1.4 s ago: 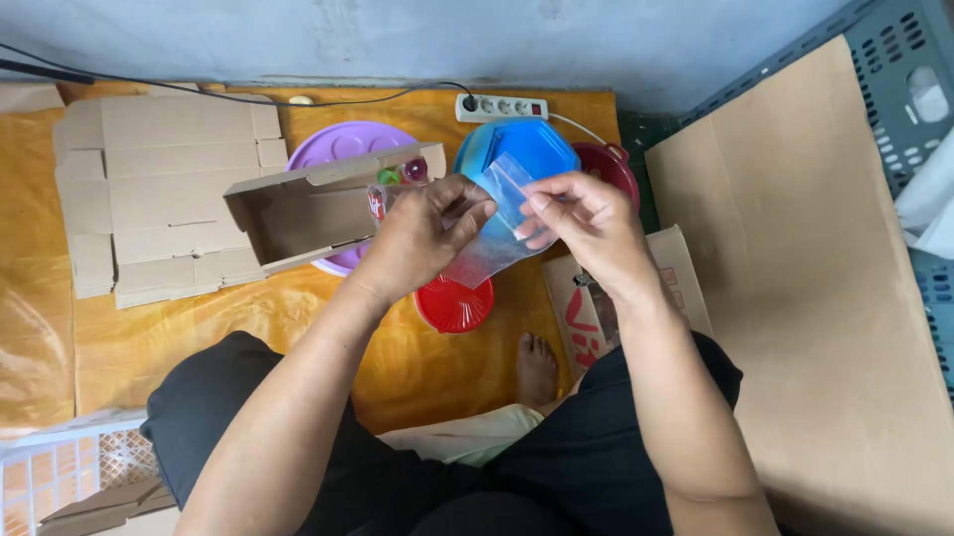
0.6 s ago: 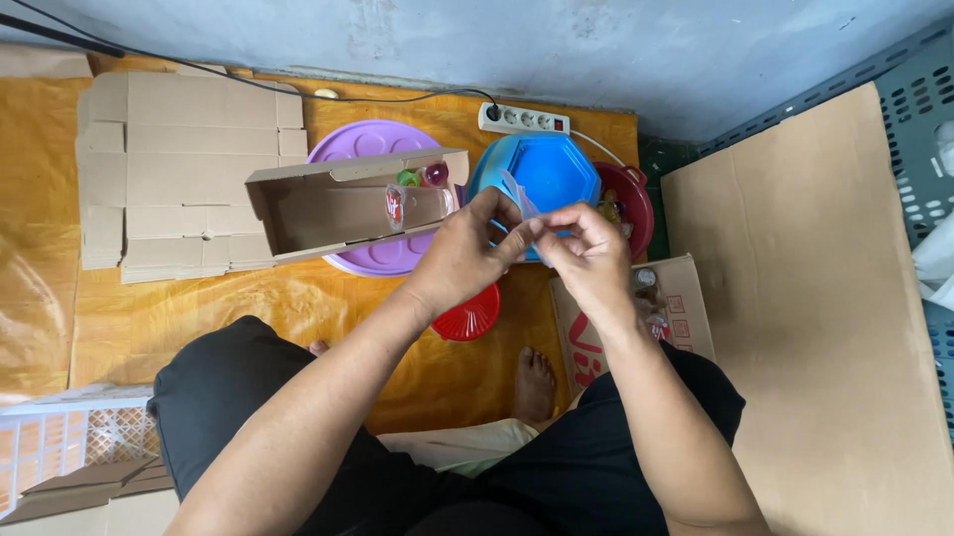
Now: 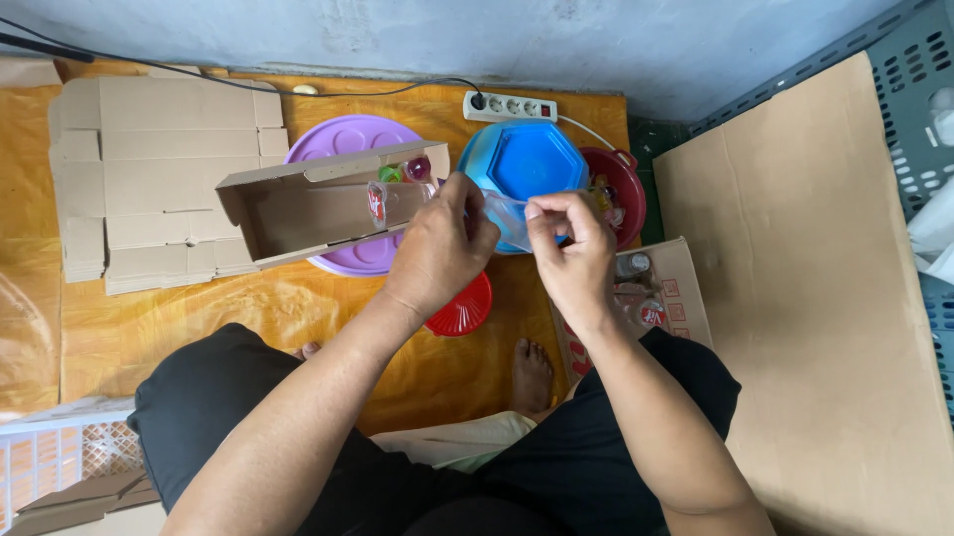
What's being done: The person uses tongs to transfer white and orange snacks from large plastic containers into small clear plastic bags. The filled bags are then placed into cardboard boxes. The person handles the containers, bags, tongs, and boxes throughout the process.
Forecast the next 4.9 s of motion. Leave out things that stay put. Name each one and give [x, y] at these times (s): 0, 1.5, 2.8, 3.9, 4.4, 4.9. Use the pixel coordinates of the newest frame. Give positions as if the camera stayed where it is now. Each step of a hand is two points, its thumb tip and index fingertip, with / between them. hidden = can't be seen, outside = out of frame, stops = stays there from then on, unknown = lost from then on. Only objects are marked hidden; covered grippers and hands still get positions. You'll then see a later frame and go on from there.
small clear plastic zip bag: [507, 219] [444, 181] [464, 206] [474, 224] [478, 223] [481, 231]
blue hexagonal container lid: [525, 173] [533, 167] [614, 223] stops
metal tongs: [599, 289] [599, 289] [599, 289] [664, 289] [673, 242] [590, 239]
left hand: [482, 222]/[479, 207] [400, 154]/[411, 128] [426, 178]/[426, 169] [442, 194]/[441, 184] [449, 189]/[442, 185] [453, 204]/[453, 194]
right hand: [531, 206]/[533, 203] [516, 213]/[526, 190] [617, 218]/[632, 213] [665, 292]/[671, 289] [713, 285]/[716, 263] [623, 276]/[616, 251]

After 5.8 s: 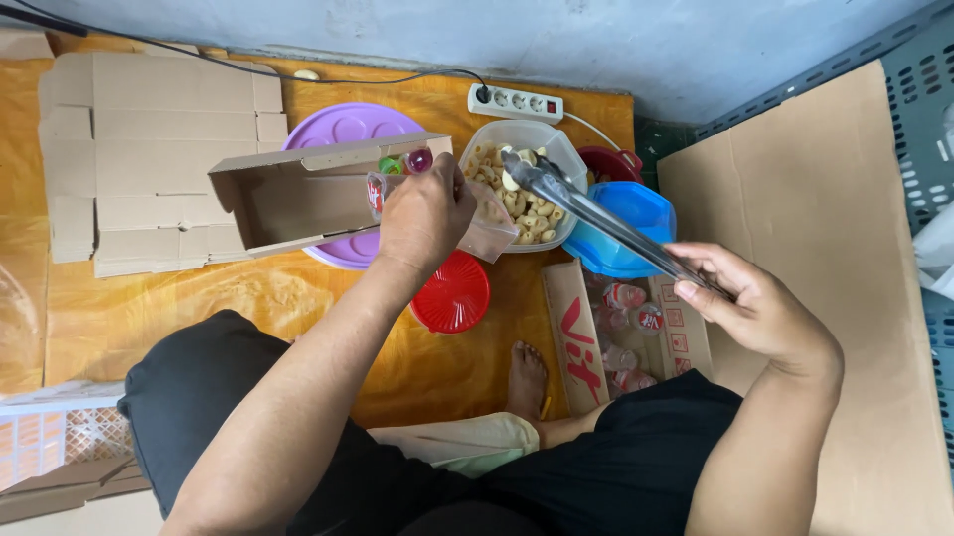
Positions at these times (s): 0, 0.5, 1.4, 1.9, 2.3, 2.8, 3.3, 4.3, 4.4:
small clear plastic zip bag: [489, 223] [482, 222] [490, 210] [487, 211] [477, 218] [478, 204] [475, 205] stops
metal tongs: [611, 223] [598, 239] [575, 227] [607, 214] [598, 239] [618, 213] [572, 198] [595, 236] [594, 237]
left hand: [454, 193]/[450, 191] [457, 185]/[451, 184] [455, 185]/[452, 177] [449, 183]/[445, 184] [444, 177]/[440, 181] stops
right hand: [684, 291]/[666, 247] [669, 303]/[649, 258] [611, 265]/[606, 246] [670, 272]/[654, 238] [668, 304]/[650, 258] [658, 262]/[655, 226] [599, 237]/[603, 207] [671, 296]/[652, 250] [668, 298]/[649, 252]

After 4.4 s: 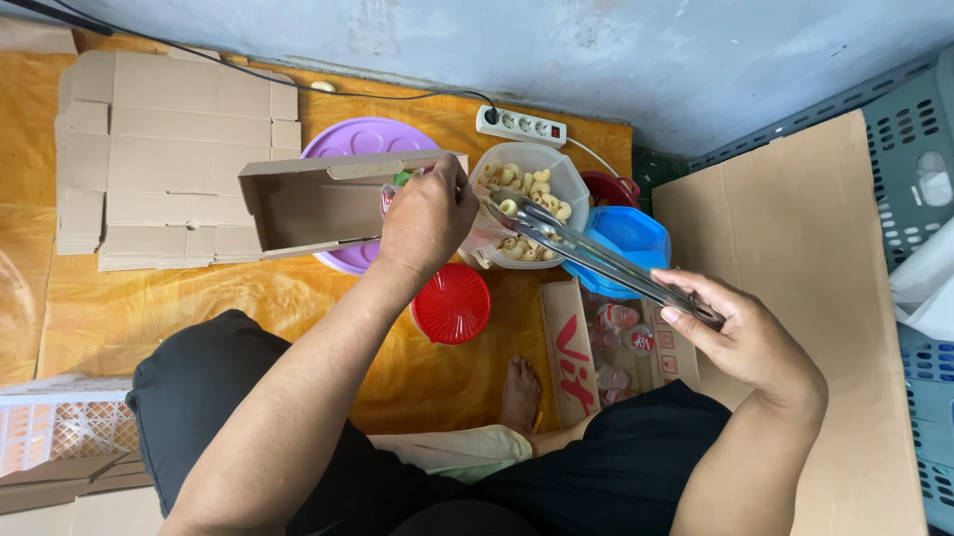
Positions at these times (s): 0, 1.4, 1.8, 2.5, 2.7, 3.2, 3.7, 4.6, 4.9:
small clear plastic zip bag: [487, 228] [489, 219] [487, 222] [485, 222] [486, 219] [480, 228] [487, 206] [486, 220] [485, 221]
metal tongs: [601, 258] [574, 258] [580, 254] [585, 251] [613, 239] [611, 270] [637, 224] [570, 236] [589, 236]
right hand: [669, 318]/[653, 274] [618, 288]/[608, 267] [628, 291]/[617, 266] [628, 287]/[617, 260] [664, 288]/[656, 258] [678, 332]/[666, 286] [689, 297]/[687, 255] [605, 271]/[602, 251] [626, 271]/[622, 248]

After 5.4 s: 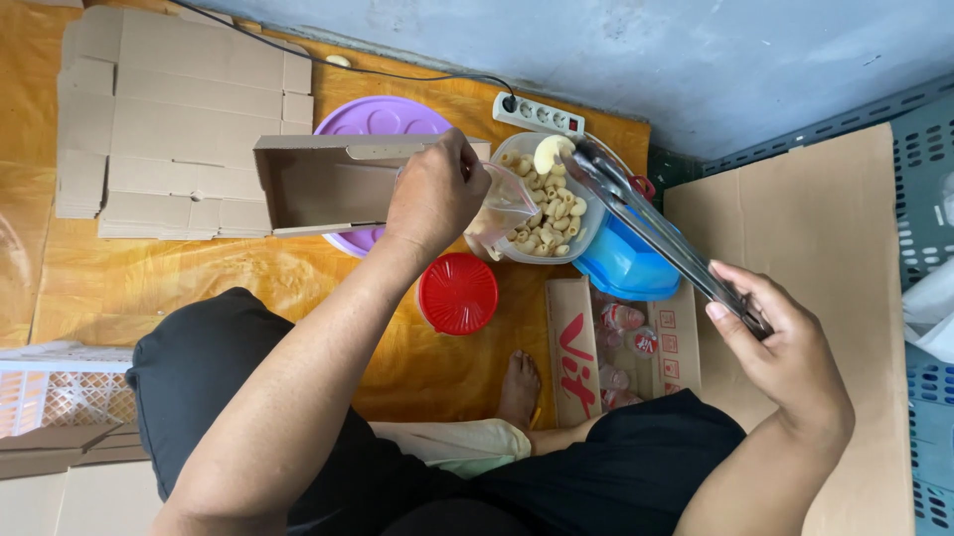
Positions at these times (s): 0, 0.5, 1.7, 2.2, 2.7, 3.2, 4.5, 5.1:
small clear plastic zip bag: [501, 208] [495, 216] [503, 201] [503, 204] [508, 210] [512, 210] [540, 208] [532, 212]
metal tongs: [665, 237] [616, 248] [580, 221] [582, 222] [660, 228] [676, 245] [665, 275] [726, 196]
left hand: [469, 173]/[467, 175] [468, 168]/[468, 172] [470, 164]/[469, 162] [474, 168]/[471, 165] [481, 175]/[476, 181] [477, 177]/[479, 181] [519, 175]/[515, 177] [510, 183]/[519, 174]
right hand: [716, 310]/[715, 267] [684, 321]/[684, 275] [613, 265]/[609, 237] [617, 261]/[610, 234] [705, 287]/[701, 254] [730, 321]/[727, 276] [726, 344]/[720, 297] [734, 264]/[757, 243]

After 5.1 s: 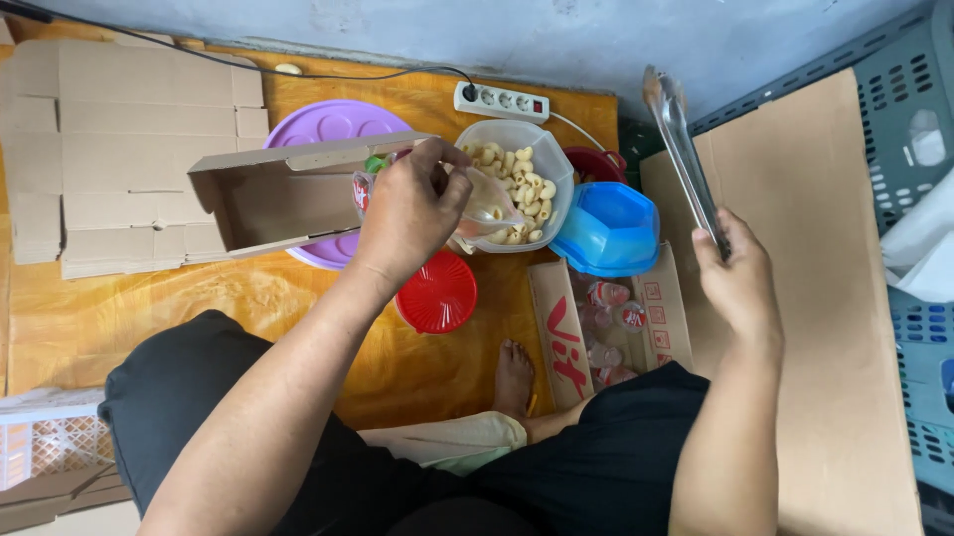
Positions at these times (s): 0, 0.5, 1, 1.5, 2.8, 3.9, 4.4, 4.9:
small clear plastic zip bag: [483, 205] [467, 220] [426, 212] [418, 211] [408, 208] [392, 186] [391, 186] [399, 186]
blue hexagonal container lid: [605, 228] [606, 230] [603, 228] [648, 195] [508, 183] [509, 184] [509, 182] [503, 179]
metal tongs: [686, 164] [673, 192] [665, 191] [740, 170] [585, 168] [529, 158] [532, 157] [533, 177]
left hand: [455, 178]/[465, 168] [433, 192]/[446, 183] [386, 188]/[402, 177] [370, 182]/[385, 170] [363, 177]/[380, 164] [341, 149]/[358, 137] stops
right hand: [700, 232]/[722, 208] [651, 225]/[666, 257] [624, 227]/[645, 258] [684, 214]/[685, 242] [541, 204]/[560, 241] [519, 205]/[557, 222] [525, 209]/[563, 225] [559, 185]/[585, 184]

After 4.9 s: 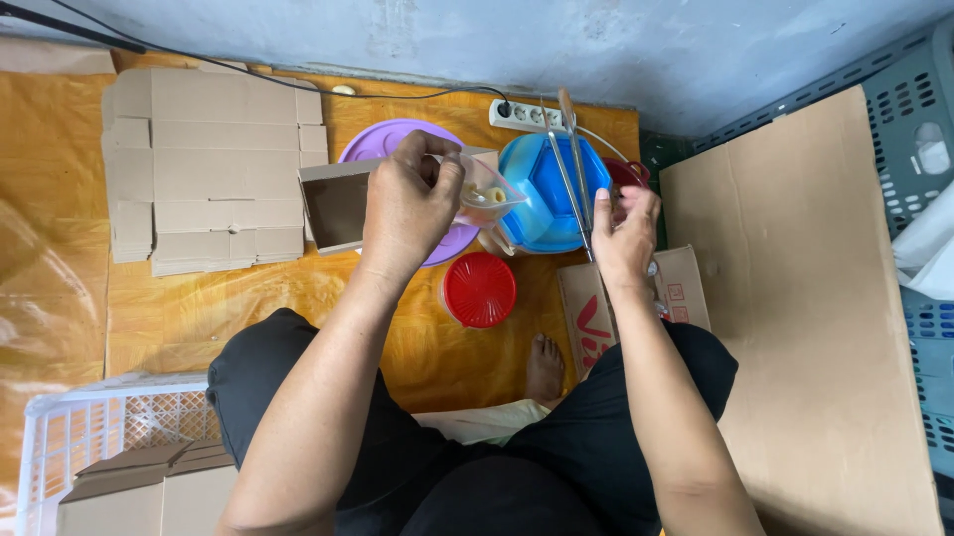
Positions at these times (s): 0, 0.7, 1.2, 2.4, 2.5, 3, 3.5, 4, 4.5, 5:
small clear plastic zip bag: [484, 194] [505, 213] [491, 217] [468, 183] [469, 183] [408, 241] [374, 225] [385, 214] [387, 210] [381, 220]
left hand: [447, 161]/[457, 154] [474, 188]/[467, 177] [465, 166]/[461, 163] [410, 147]/[414, 153] [413, 149]/[416, 154] [295, 113]/[305, 117] [306, 120]/[314, 124] [314, 121]/[325, 133] [324, 124]/[338, 140] [330, 126]/[340, 139]
right hand: [602, 193]/[624, 192] [555, 175]/[551, 169] [542, 177]/[541, 178] [488, 225]/[488, 179] [495, 218]/[495, 179] [442, 255]/[440, 241] [378, 221]/[388, 194] [392, 213]/[412, 178] [387, 218]/[393, 184] [386, 230]/[383, 204]

